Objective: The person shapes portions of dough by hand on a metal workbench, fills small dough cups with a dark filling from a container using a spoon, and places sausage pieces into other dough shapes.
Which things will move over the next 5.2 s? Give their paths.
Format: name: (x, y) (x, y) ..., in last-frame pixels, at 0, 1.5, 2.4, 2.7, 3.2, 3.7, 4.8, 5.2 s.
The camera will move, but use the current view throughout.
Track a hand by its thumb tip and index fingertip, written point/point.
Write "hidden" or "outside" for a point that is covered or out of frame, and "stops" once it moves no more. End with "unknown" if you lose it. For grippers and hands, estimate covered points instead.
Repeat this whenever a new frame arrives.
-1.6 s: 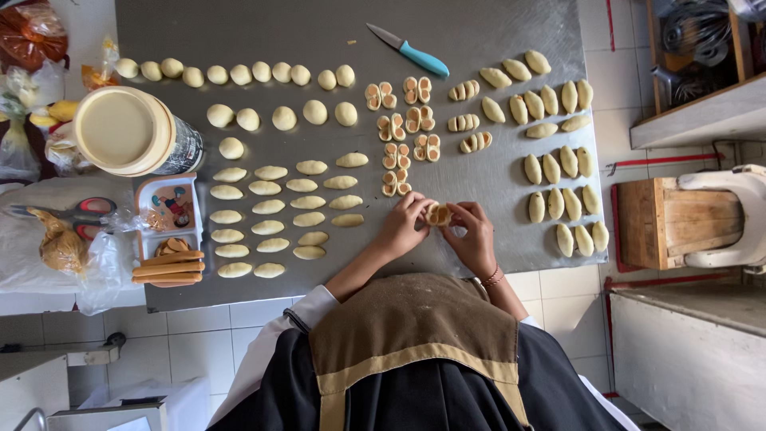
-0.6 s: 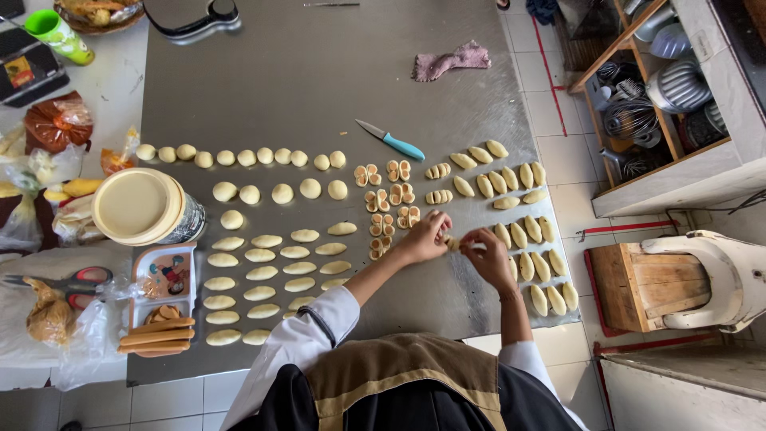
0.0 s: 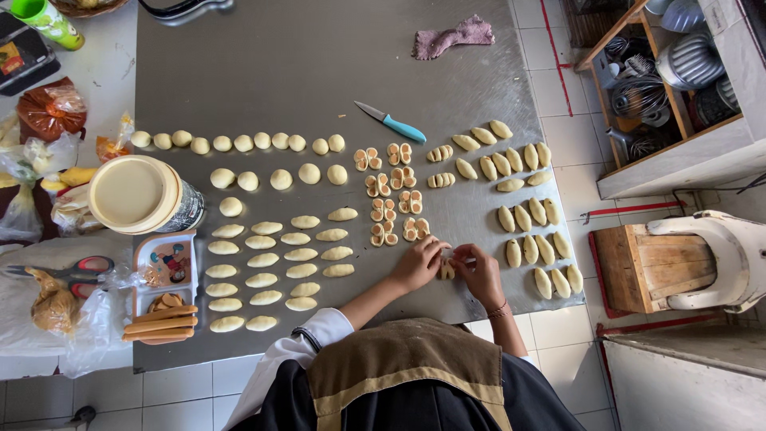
sliced sausage dough piece: (446, 265) (442, 263) (450, 204) stops
sliced sausage dough piece: (440, 180) (440, 180) (445, 167) (444, 166) (426, 266) (425, 271) (431, 284) (427, 281)
left hand: (438, 259)/(445, 248) (440, 274)/(438, 263) (423, 173)/(438, 158) (430, 175)/(440, 166) (418, 269)/(426, 266) (415, 265)/(412, 258) (423, 267)/(421, 264) (420, 266)/(418, 264)
right hand: (453, 261)/(456, 252) (447, 273)/(452, 266) (462, 179)/(455, 157) (455, 177)/(452, 163) (446, 269)/(432, 260) (435, 261)/(428, 255) (432, 266)/(437, 258) (434, 267)/(433, 261)

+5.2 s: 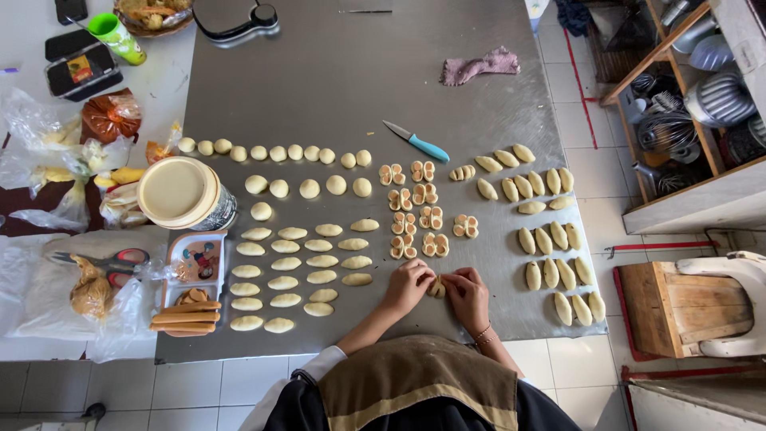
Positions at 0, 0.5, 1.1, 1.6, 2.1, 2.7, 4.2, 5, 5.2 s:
sliced sausage dough piece: (437, 286) (439, 287) (439, 278) (441, 278) (441, 278) (439, 288) (454, 186) (450, 212) (450, 212)
sliced sausage dough piece: (462, 174) (462, 174) (462, 174) (462, 174) (462, 174) (462, 174) (462, 174) (446, 184) (438, 253)
left hand: (432, 278)/(431, 275) (434, 289)/(432, 283) (434, 290)/(431, 279) (437, 291)/(433, 278) (436, 291)/(435, 283) (438, 302)/(435, 280) (446, 198)/(448, 179) (442, 196)/(447, 182) (431, 262)/(439, 245)
right hand: (447, 281)/(446, 275) (450, 293)/(449, 286) (454, 291)/(452, 280) (444, 288)/(450, 280) (451, 292)/(447, 285) (450, 297)/(453, 287) (461, 188)/(458, 175) (463, 187)/(458, 177) (455, 253)/(445, 245)

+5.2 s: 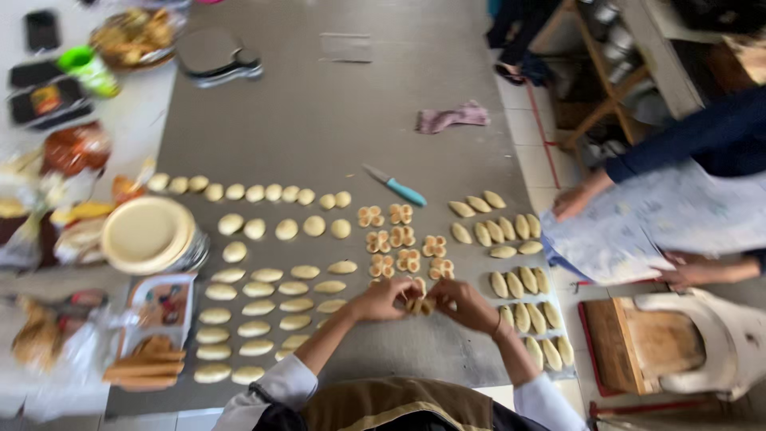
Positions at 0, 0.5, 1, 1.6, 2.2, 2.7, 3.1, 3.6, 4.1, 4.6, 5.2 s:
sliced sausage dough piece: (420, 304) (408, 341) (407, 354) (404, 345) (404, 355) (404, 356) (405, 353) (405, 354) (403, 363) (434, 313) (424, 238)
left hand: (414, 315)/(421, 295) (395, 351)/(394, 339) (387, 365)/(393, 353) (386, 360)/(385, 348) (389, 356)/(379, 347) (388, 348)/(386, 342) (396, 369)/(393, 357) (391, 380)/(396, 365) (395, 377)/(393, 350) (422, 322)/(425, 302) (414, 255)/(409, 228)
right hand: (438, 304)/(427, 297) (418, 339)/(410, 330) (409, 348)/(400, 342) (405, 345)/(404, 341) (404, 349)/(408, 342) (405, 350)/(406, 341) (408, 365)/(404, 357) (416, 371)/(404, 359) (407, 367)/(401, 344) (439, 318)/(436, 304) (420, 243)/(422, 224)

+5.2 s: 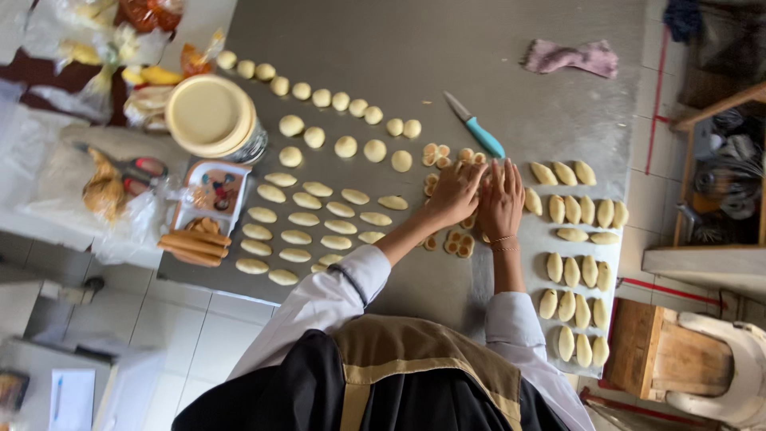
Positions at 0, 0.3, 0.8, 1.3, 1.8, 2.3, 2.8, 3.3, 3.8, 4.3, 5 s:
round dough ball: (226, 60) (226, 60) (218, 49) (209, 36) (199, 21) (308, 197) (421, 284) (437, 303) (417, 302) (429, 298) (431, 284)
round dough ball: (245, 68) (245, 68) (245, 68) (270, 114) (297, 165) (326, 221) (352, 237) (376, 252) (398, 266) hidden hidden
round dough ball: (264, 72) (264, 72) (264, 72) (269, 87) (293, 156) (325, 251) (366, 265) (408, 280) (450, 295) (477, 293) (477, 293)
round dough ball: (280, 85) (280, 85) (280, 85) (284, 99) (300, 88) (446, 237) (434, 294) (468, 293) (506, 292) stops
round dough ball: (302, 91) (302, 91) (302, 91) (340, 135) (385, 189) (441, 254) (461, 269) (485, 286) (513, 306) stops
left hand: (475, 193)/(483, 163) (333, 173)/(321, 157) (165, 14)/outside (226, 69)/(235, 41) (198, 23)/(186, 1) (289, 191)/(318, 204) (419, 267)/(426, 274) (448, 316)/(440, 301) (427, 309)/(420, 299) (431, 308)/(434, 299) (423, 307)/(429, 294)
right hand: (485, 181)/(497, 162) (459, 164)/(469, 139) (338, 108)/(348, 69) (242, 85)/(245, 50) (278, 61)/(286, 48) (448, 220)/(433, 226) (428, 308)/(432, 297) (470, 310)/(479, 299) (441, 315)/(456, 301) (427, 324)/(434, 312) (430, 312)/(433, 295)

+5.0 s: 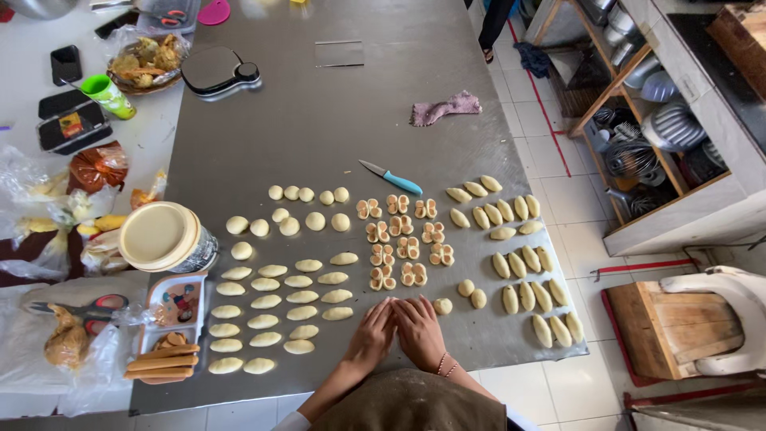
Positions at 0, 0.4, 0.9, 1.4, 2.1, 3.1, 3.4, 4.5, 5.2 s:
round dough ball: hidden hidden (400, 303) (400, 310) (388, 310) (379, 313) (377, 321) (373, 327) (373, 327)
round dough ball: (443, 306) (443, 306) (443, 306) (443, 306) (443, 306) (443, 306) (443, 306) (406, 328) (413, 317)
left hand: (393, 326)/(394, 311) (384, 326)/(383, 302) (394, 332)/(385, 301) (400, 335)/(391, 301) (384, 333)/(386, 316) (383, 340)/(382, 323) (373, 351)/(373, 327) (352, 342)/(354, 332) (413, 349)/(412, 327)
right hand: (398, 324)/(393, 303) (389, 324)/(385, 300) (396, 317)/(403, 296) (404, 331)/(403, 316) (394, 324)/(397, 315) (388, 333)/(384, 319) (412, 341)/(402, 325) (400, 353)/(390, 332) (416, 338)/(410, 319)

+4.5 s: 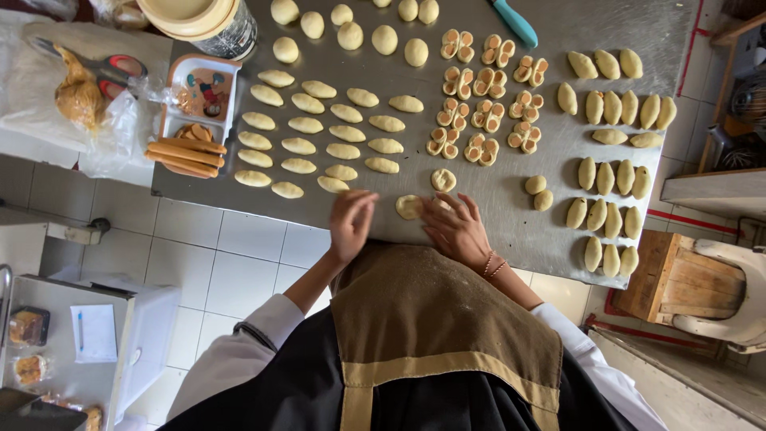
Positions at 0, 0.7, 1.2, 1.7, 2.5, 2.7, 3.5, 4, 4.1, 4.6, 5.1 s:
round dough ball: (408, 207) (408, 207) hidden hidden (453, 208) (436, 221) stops
round dough ball: (438, 206) (458, 199) (476, 211) (502, 209) hidden hidden hidden hidden hidden hidden hidden
round dough ball: (535, 184) (535, 184) (535, 184) (535, 184) (537, 172) (536, 166) (455, 174) (474, 182) (476, 181) (473, 194) (469, 196)
round dough ball: (542, 200) (542, 200) (542, 200) (542, 200) (542, 200) (542, 200) (542, 200) (542, 200) (542, 200) (545, 213) (469, 229)
left hand: (379, 210)/(383, 200) (438, 229)/(445, 207) (417, 196)/(422, 174) (422, 203)/(427, 194) (447, 212)/(440, 191) (443, 181)/(438, 169) (426, 190)/(428, 165) (459, 220)/(465, 182) (457, 222)/(465, 182) (457, 238)/(469, 191) (465, 205)/(462, 186)
right hand: (425, 231)/(421, 208) (448, 224)/(450, 204) (464, 238)/(469, 221) (502, 201)/(506, 195) (523, 173)/(547, 156) (519, 170)/(539, 157) (450, 169)/(459, 165) (469, 208)/(475, 189) (467, 213)/(473, 191) (531, 209)/(550, 195) (471, 227)/(476, 217)

